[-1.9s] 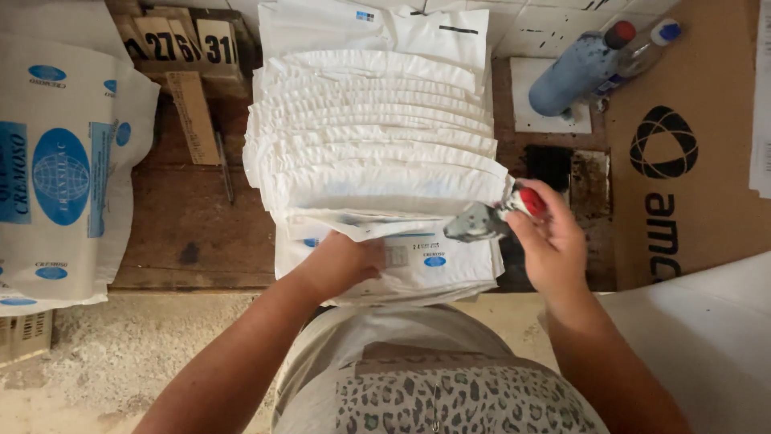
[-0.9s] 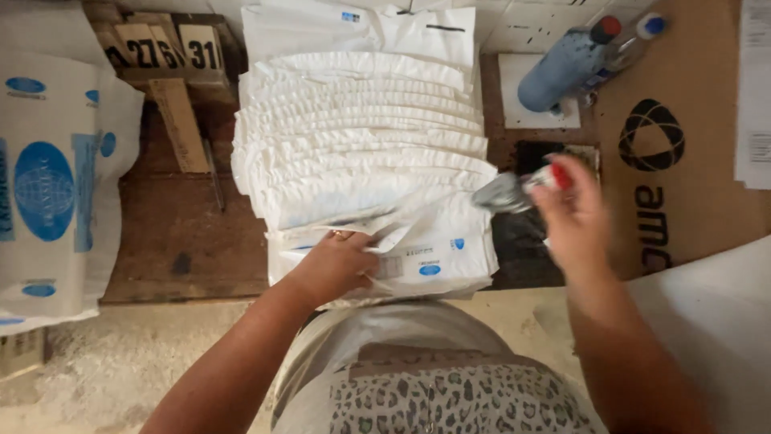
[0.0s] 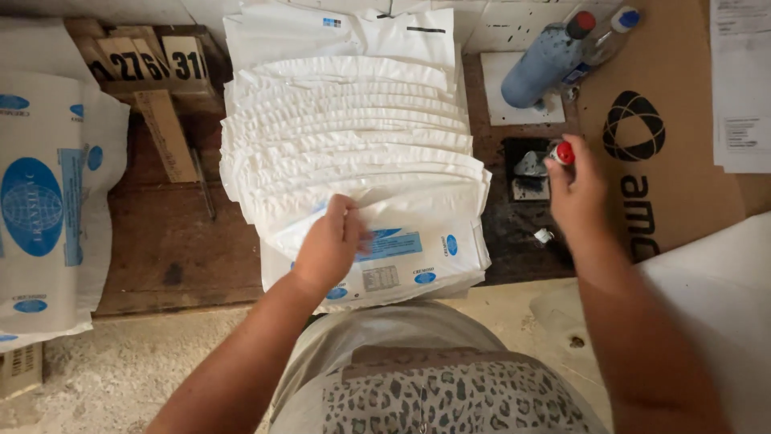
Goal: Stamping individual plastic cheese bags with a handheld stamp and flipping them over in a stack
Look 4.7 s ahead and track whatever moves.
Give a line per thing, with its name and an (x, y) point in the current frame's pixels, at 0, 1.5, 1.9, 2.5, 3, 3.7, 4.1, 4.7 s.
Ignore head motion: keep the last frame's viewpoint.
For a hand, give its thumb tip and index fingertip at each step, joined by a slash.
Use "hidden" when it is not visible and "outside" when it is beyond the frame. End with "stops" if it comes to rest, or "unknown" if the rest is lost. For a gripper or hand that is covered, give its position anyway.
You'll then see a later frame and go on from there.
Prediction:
metal date stamp with red knob: (543, 160) (512, 238) (420, 267) (462, 208) (544, 159) (555, 188) (423, 277) (451, 217)
left hand: (358, 219)/(356, 214) (362, 282)/(357, 285) (343, 236)/(341, 232) (346, 308)/(370, 277) (354, 307)/(374, 283) (370, 245)/(367, 229) (384, 256)/(391, 248) (372, 297)/(360, 293)
right hand: (547, 161)/(566, 137) (537, 241)/(546, 210) (422, 278)/(427, 252) (479, 197)/(488, 172) (557, 160)/(567, 134) (574, 188)/(592, 159) (419, 288)/(421, 261) (472, 206)/(477, 182)

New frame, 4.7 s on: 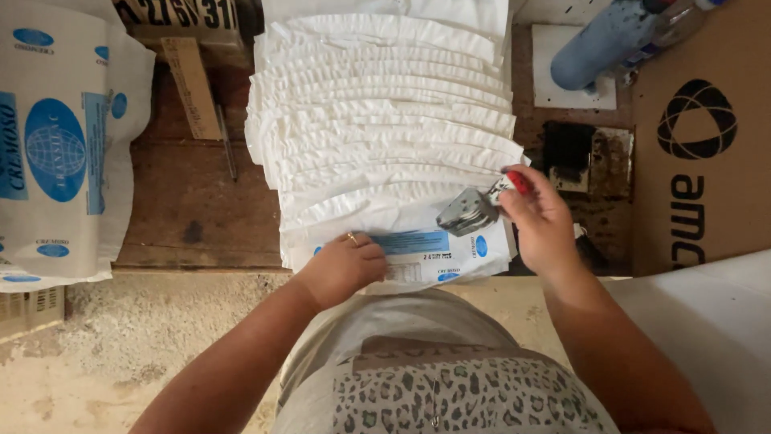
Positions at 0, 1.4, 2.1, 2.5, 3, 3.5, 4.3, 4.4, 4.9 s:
metal date stamp with red knob: (481, 205) (507, 168) (591, 149) (596, 145) (639, 205) (440, 223) (609, 138) (603, 146) (588, 155)
left hand: (388, 279)/(376, 273) (383, 285)/(401, 267) (386, 260)/(378, 254) (384, 262)/(393, 252) (378, 235)/(397, 217) (383, 157)/(383, 146) (395, 227)/(393, 222) (395, 214)/(388, 211) (393, 171)/(385, 171)
right hand: (505, 196)/(514, 171) (543, 148)/(552, 130) (596, 152)/(618, 126) (607, 144)/(631, 119) (674, 211)/(693, 181) (436, 230)/(445, 204) (626, 139)/(653, 111) (614, 146)/(640, 117) (594, 154)/(618, 131)

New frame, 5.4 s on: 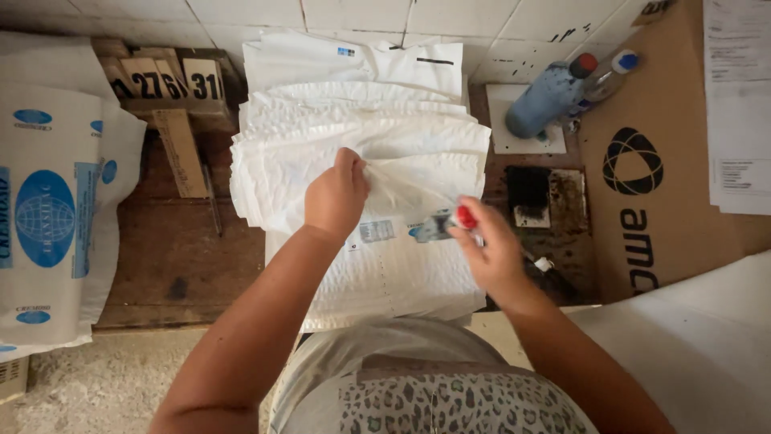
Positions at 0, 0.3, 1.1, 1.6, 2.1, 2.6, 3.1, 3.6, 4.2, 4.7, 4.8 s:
metal date stamp with red knob: (447, 223) (415, 209) (487, 207) (414, 212) (413, 189) (569, 170) (549, 173) (552, 182) (521, 198) (470, 215) (449, 221)
left hand: (361, 169)/(355, 171) (376, 190)/(368, 171) (377, 247)/(376, 236) (375, 189)/(365, 189) (378, 249)/(384, 226) (366, 263)/(381, 233) (374, 236)/(372, 230) (375, 226)/(370, 223) (379, 220)/(373, 215) (381, 206)/(370, 211) (380, 193)/(372, 198)
right hand: (452, 227)/(463, 198) (409, 219)/(418, 190) (510, 207)/(522, 179) (415, 223)/(423, 196) (409, 190)/(418, 161) (576, 166)/(596, 142) (550, 175)/(569, 154) (555, 185)/(573, 165) (540, 201)/(557, 174) (488, 219)/(500, 188) (458, 223)/(469, 192)

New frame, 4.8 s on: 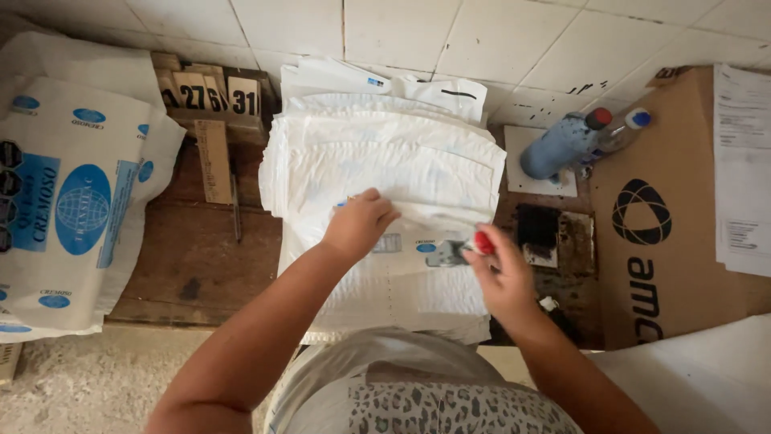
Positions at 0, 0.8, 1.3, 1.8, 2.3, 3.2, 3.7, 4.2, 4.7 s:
metal date stamp with red knob: (460, 250) (475, 209) (425, 233) (476, 212) (422, 240) (569, 221) (556, 225) (555, 229) (437, 255)
left hand: (395, 216)/(386, 220) (383, 245)/(379, 243) (388, 208)/(384, 208) (384, 256)/(385, 247) (402, 241)/(402, 227) (357, 285)/(376, 263) (377, 284)/(384, 259) (367, 247)/(374, 247) (364, 214)/(365, 211)
right hand: (468, 252)/(482, 224) (489, 212)/(504, 187) (425, 243)/(434, 219) (489, 212)/(506, 186) (417, 247)/(427, 223) (576, 221)/(596, 202) (561, 228)/(578, 210) (561, 232)/(578, 215) (447, 261)/(456, 234)

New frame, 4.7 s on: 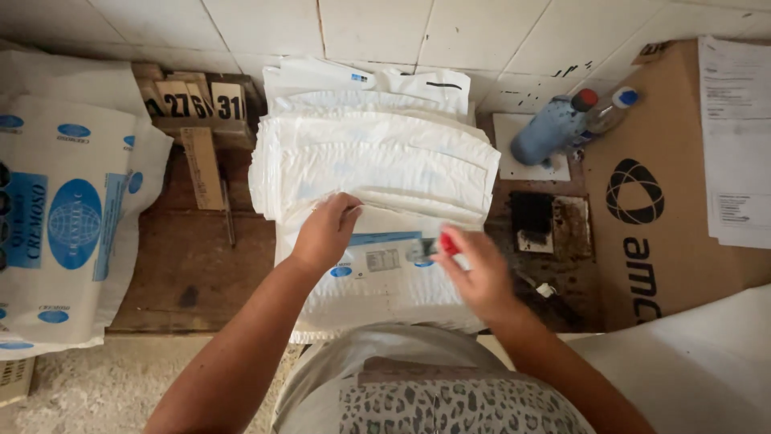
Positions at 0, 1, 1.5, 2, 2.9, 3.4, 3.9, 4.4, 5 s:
metal date stamp with red knob: (431, 248) (422, 244) (471, 208) (561, 217) (435, 257) (467, 248) (422, 251) (576, 220) (549, 221)
left hand: (357, 212)/(358, 209) (364, 220)/(359, 226) (374, 307)/(388, 277) (377, 270)/(375, 269) (359, 307)/(373, 268) (366, 268)/(368, 265) (396, 309)/(402, 291) (365, 313)/(380, 283) (371, 260)/(371, 259)
right hand: (442, 253)/(449, 226) (422, 254)/(430, 229) (485, 208)/(500, 181) (568, 217)/(587, 195) (439, 264)/(445, 239) (475, 256)/(489, 224) (422, 255)/(428, 226) (585, 219)/(604, 197) (551, 224)/(567, 204)

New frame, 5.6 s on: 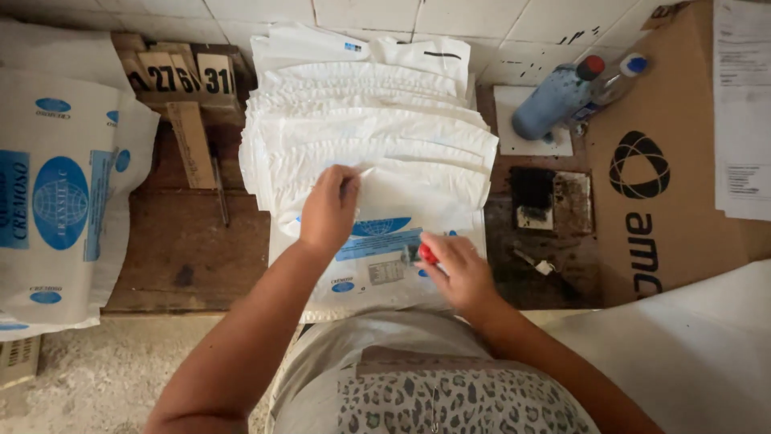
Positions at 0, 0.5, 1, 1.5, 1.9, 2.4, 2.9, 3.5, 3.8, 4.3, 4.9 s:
metal date stamp with red knob: (419, 253) (448, 209) (425, 263) (448, 221) (556, 182) (550, 192) (557, 183) (424, 275) (421, 248) (556, 183) (556, 182)
left hand: (359, 185)/(354, 181) (354, 293)/(367, 269) (347, 219)/(346, 219) (369, 312)/(386, 295) (354, 300)/(358, 295) (369, 289)/(369, 284) (378, 272)/(370, 271) (352, 214)/(348, 211) (380, 306)/(385, 299) (345, 292)/(347, 294) (378, 273)/(382, 214)
right hand: (420, 262)/(425, 235) (463, 202)/(473, 179) (426, 276)/(431, 249) (460, 211)/(466, 187) (575, 185)/(591, 161) (558, 193)/(574, 172) (570, 183)/(591, 163) (427, 285)/(431, 257) (424, 253)/(429, 224) (571, 187)/(589, 161) (558, 188)/(572, 166)

